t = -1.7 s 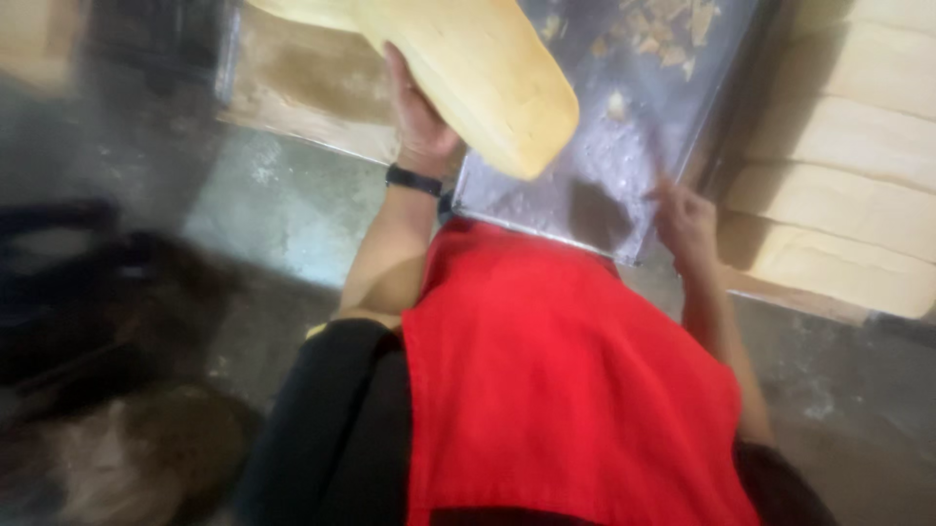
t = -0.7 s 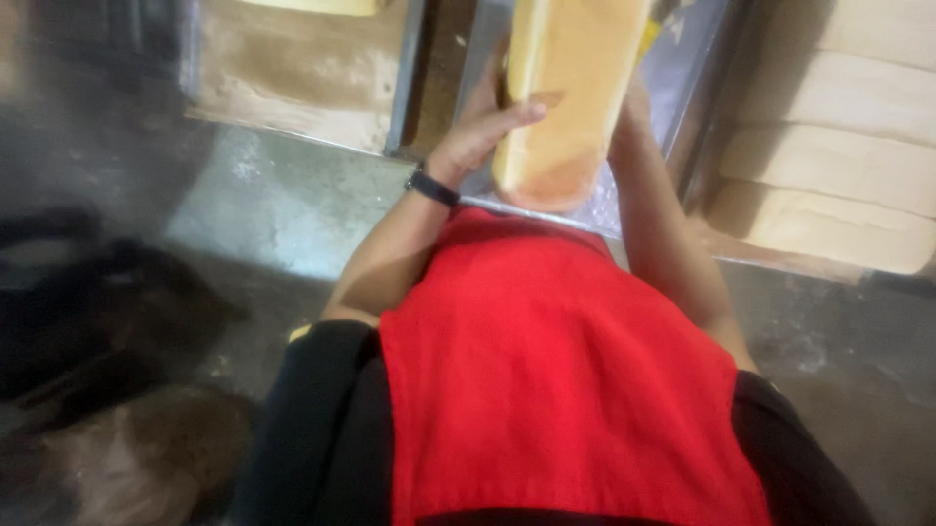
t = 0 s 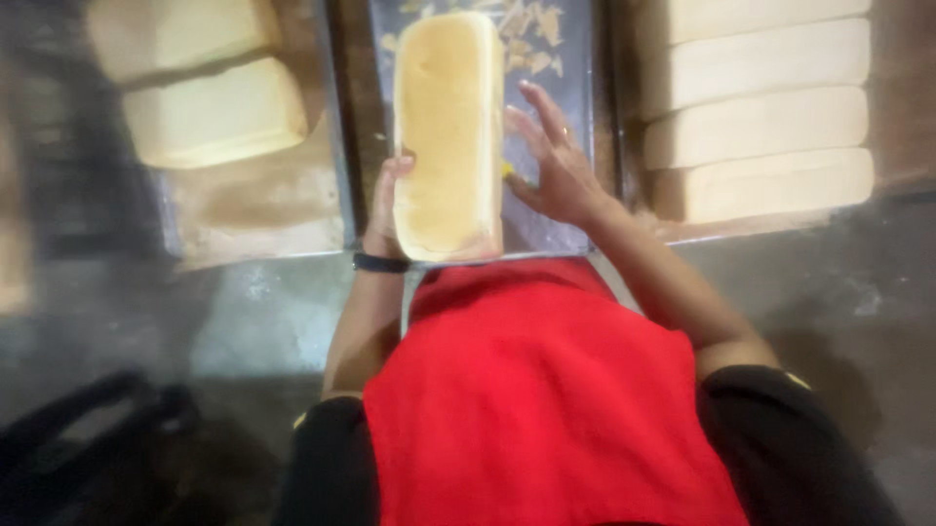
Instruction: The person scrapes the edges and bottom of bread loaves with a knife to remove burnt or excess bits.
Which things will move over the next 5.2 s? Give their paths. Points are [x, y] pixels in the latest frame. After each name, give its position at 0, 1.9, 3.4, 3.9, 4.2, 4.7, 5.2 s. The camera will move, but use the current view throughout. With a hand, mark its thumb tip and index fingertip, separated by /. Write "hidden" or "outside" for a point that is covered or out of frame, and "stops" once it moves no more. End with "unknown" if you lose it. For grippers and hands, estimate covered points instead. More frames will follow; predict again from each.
long knife with yellow and green handle: [506, 164] [506, 164] hidden [519, 132] [517, 136] [532, 114] [558, 68]
pale rectangular bread loaf: [449, 139] outside hidden hidden [651, 1] hidden hidden
pale rectangular bread loaf: [215, 114] [215, 114] [241, 212] [249, 199] [253, 191] [260, 179] [353, 144]
left hand: [416, 160]/[445, 139] [434, 185]/[409, 159] [368, 139]/[325, 114] unknown
right hand: [517, 177]/[517, 118] outside [342, 151]/[324, 48] [549, 167]/[559, 155] [558, 180]/[559, 172] [567, 161]/[568, 153] [571, 132]/[578, 115]

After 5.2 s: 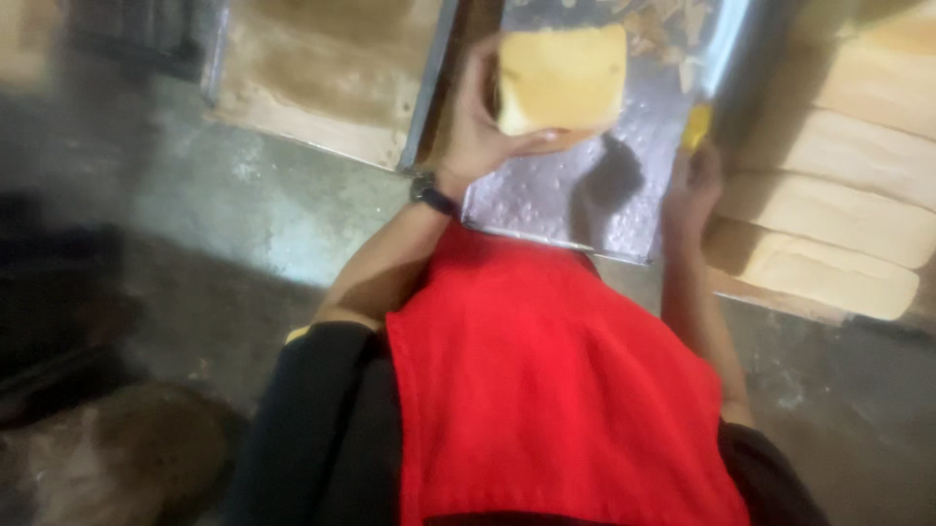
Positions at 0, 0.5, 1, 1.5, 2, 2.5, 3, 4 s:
long knife with yellow and green handle: [709, 80] [563, 116] [678, 112] [592, 89] [603, 101] [617, 116] [597, 118] [594, 100]
pale rectangular bread loaf: [560, 85] [593, 104] [582, 101] [580, 104] [577, 101] [591, 98] [592, 113] [565, 104]
left hand: [558, 135]/[507, 36] [574, 160]/[571, 52] [566, 152]/[554, 43] [558, 155]/[556, 50] [559, 151]/[548, 44] [581, 147]/[551, 49] [599, 155]/[565, 78] [553, 154]/[538, 52]
right hand: [683, 154]/[697, 139] [639, 165]/[656, 143] [740, 161]/[747, 150] [663, 167]/[672, 147] [665, 174]/[672, 153] [670, 181]/[672, 164] [647, 187]/[657, 169] [670, 177]/[677, 166]

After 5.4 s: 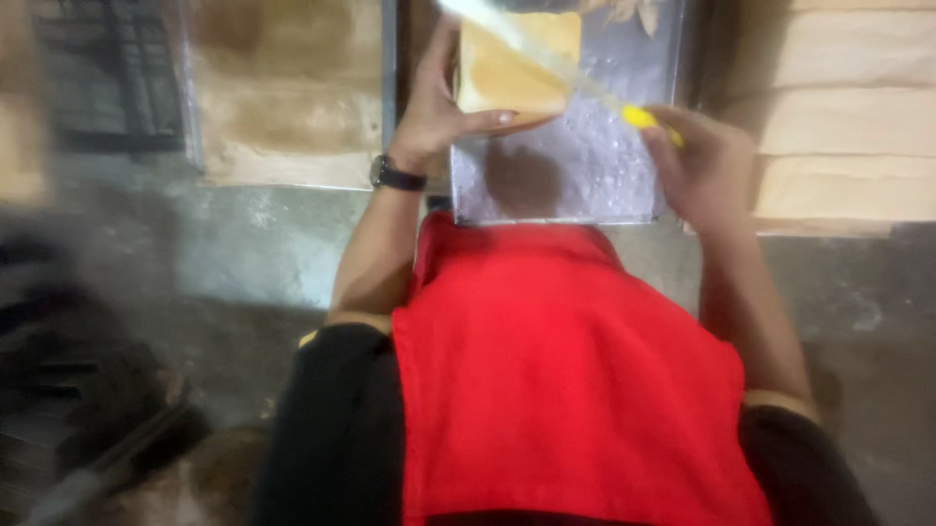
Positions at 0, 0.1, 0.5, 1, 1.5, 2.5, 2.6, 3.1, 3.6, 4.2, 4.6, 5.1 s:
long knife with yellow and green handle: [570, 76] [536, 73] [613, 74] [630, 59] [727, 27] [555, 97] [598, 101] [654, 113] [636, 59] [601, 26] [622, 27] [588, 22]
pale rectangular bread loaf: [518, 66] [512, 67] [508, 67] [503, 46] [580, 93] [542, 75] [539, 75] [516, 64] [548, 83] [510, 93] [517, 99] [532, 102]
left hand: [511, 117]/[480, 22] [505, 117]/[478, 29] [499, 111]/[469, 14] [466, 88]/[445, 2] [518, 145]/[479, 45] [529, 130]/[497, 26] [528, 126]/[495, 23] [504, 87]/[470, 1] [444, 34]/outside [432, 50]/[495, 30] [441, 62]/[500, 44] [449, 66]/[510, 49]
right hand: [652, 130]/[656, 117] [632, 125]/[636, 102] [696, 111]/[702, 91] [632, 101]/[608, 107] [674, 73]/[664, 77] [633, 124]/[659, 123] [666, 135]/[686, 136] [637, 138]/[644, 116] [592, 122]/[596, 107] [652, 81]/[669, 45] [692, 83]/[706, 42] [697, 65]/[718, 15]

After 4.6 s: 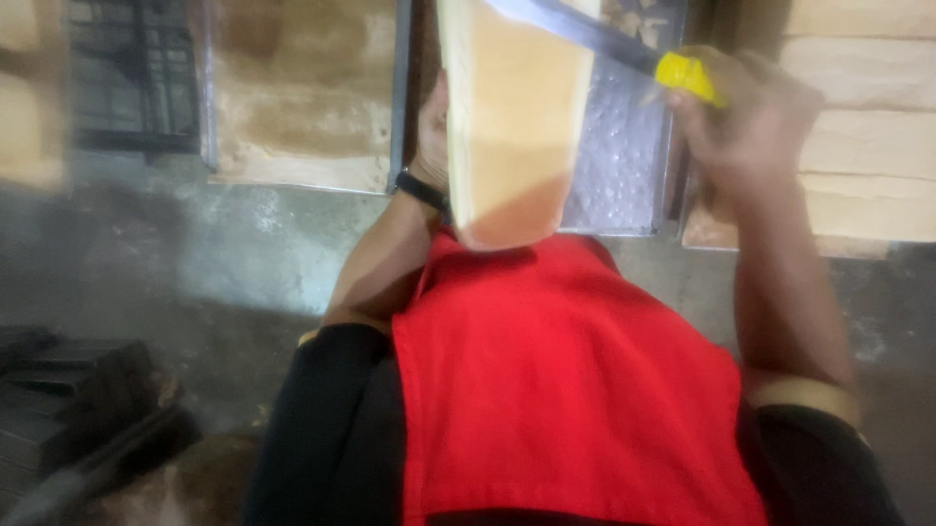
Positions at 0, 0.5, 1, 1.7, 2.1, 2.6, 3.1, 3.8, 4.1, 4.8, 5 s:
long knife with yellow and green handle: [614, 44] [581, 39] [579, 35] [584, 53] [577, 58] [559, 32] [551, 32] [584, 85] [597, 40] outside [527, 16]
pale rectangular bread loaf: [515, 111] [529, 113] [525, 108] [526, 108] [524, 107] [510, 102] [488, 101] [472, 87] [491, 89] [464, 98] [467, 100]
left hand: [442, 74]/[499, 59] [450, 78]/[509, 64] [459, 91]/[493, 75] [455, 97]/[504, 87] [465, 107]/[497, 95] [449, 103]/[491, 84] [436, 120]/[477, 82] [436, 125]/[457, 71] [448, 123]/[474, 78] [415, 82]/[453, 55] [412, 77]/[452, 48]
right hand: [680, 97]/[693, 59] [684, 79]/[703, 34] [695, 77]/[718, 29] [690, 95]/[697, 59] [675, 81]/[681, 46] [638, 85]/[649, 53] [619, 82]/[628, 49] [605, 137]/[608, 125] [598, 98]/[577, 96] [602, 1]/outside [572, 55]/[578, 36]

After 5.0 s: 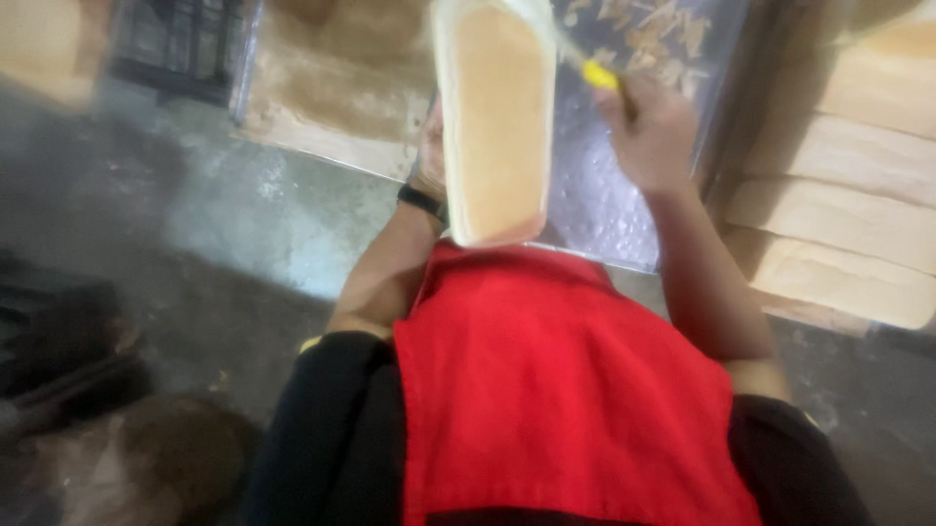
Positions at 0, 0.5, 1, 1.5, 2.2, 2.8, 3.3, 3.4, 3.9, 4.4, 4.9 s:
long knife with yellow and green handle: [567, 50] [563, 40] [646, 47] [662, 2] [647, 76] [590, 152] [624, 77] [570, 62] [586, 42] [590, 29] [598, 82]
pale rectangular bread loaf: [496, 117] [508, 123] [493, 105] [497, 103] [498, 108] [489, 99] [488, 98] [486, 96] [484, 93] [493, 110] [461, 111]
left hand: [447, 86]/[490, 65] [460, 97]/[500, 81] [438, 89]/[486, 76] [444, 80]/[499, 66] [439, 65]/[507, 58] [416, 52]/[482, 38] [423, 53]/[499, 45] [428, 52]/[500, 46] [453, 45]/[491, 44] [455, 96]/[492, 79] [426, 91]/[477, 66]
right hand: [604, 93]/[612, 77] [605, 94]/[622, 67] [633, 86]/[634, 79] outside [637, 86]/[648, 83] [657, 187]/[660, 166] [604, 123]/[600, 112] [548, 120]/[546, 96] [544, 84]/[546, 80] [552, 75]/[551, 76] [627, 142]/[633, 114]

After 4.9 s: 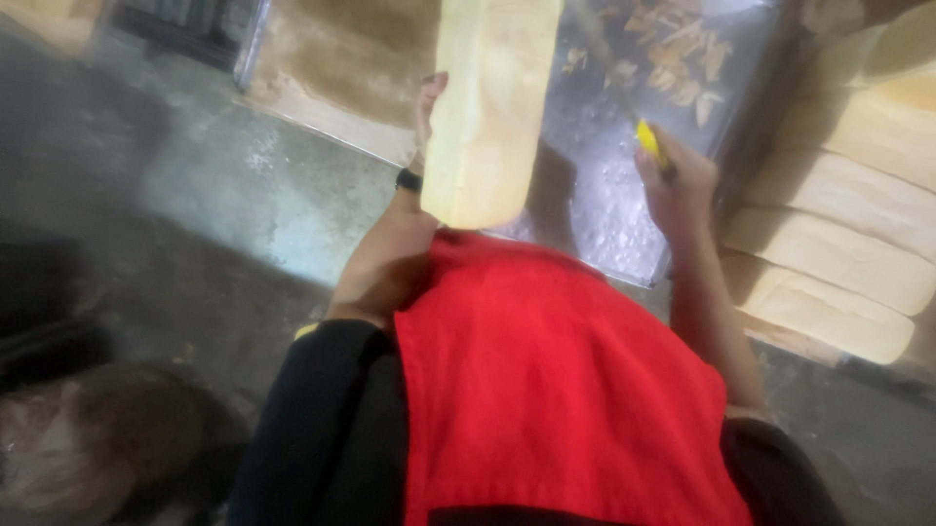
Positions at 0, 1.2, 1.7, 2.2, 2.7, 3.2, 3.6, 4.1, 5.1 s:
long knife with yellow and green handle: [622, 91] [614, 129] [649, 148] [626, 29] [644, 33] [643, 116] [589, 69] [677, 132] [613, 66]
pale rectangular bread loaf: [487, 102] [484, 100] [483, 96] [526, 105] [544, 106] [517, 100] [519, 114] [492, 113] [530, 115]
left hand: [455, 76]/[508, 58] [438, 64]/[502, 48] [438, 68]/[490, 58] [494, 75]/[528, 64] [478, 88]/[542, 81] [465, 89]/[526, 75] [461, 92]/[526, 78] [435, 98]/[502, 69] [484, 83]/[534, 82]
right hand: [642, 154]/[652, 127] [650, 194]/[655, 172] [648, 177]/[651, 163] [593, 39]/[591, 25] [611, 51]/[600, 43] [634, 136]/[637, 130] [618, 116]/[633, 89] [665, 182]/[673, 177] [614, 95]/[590, 89]

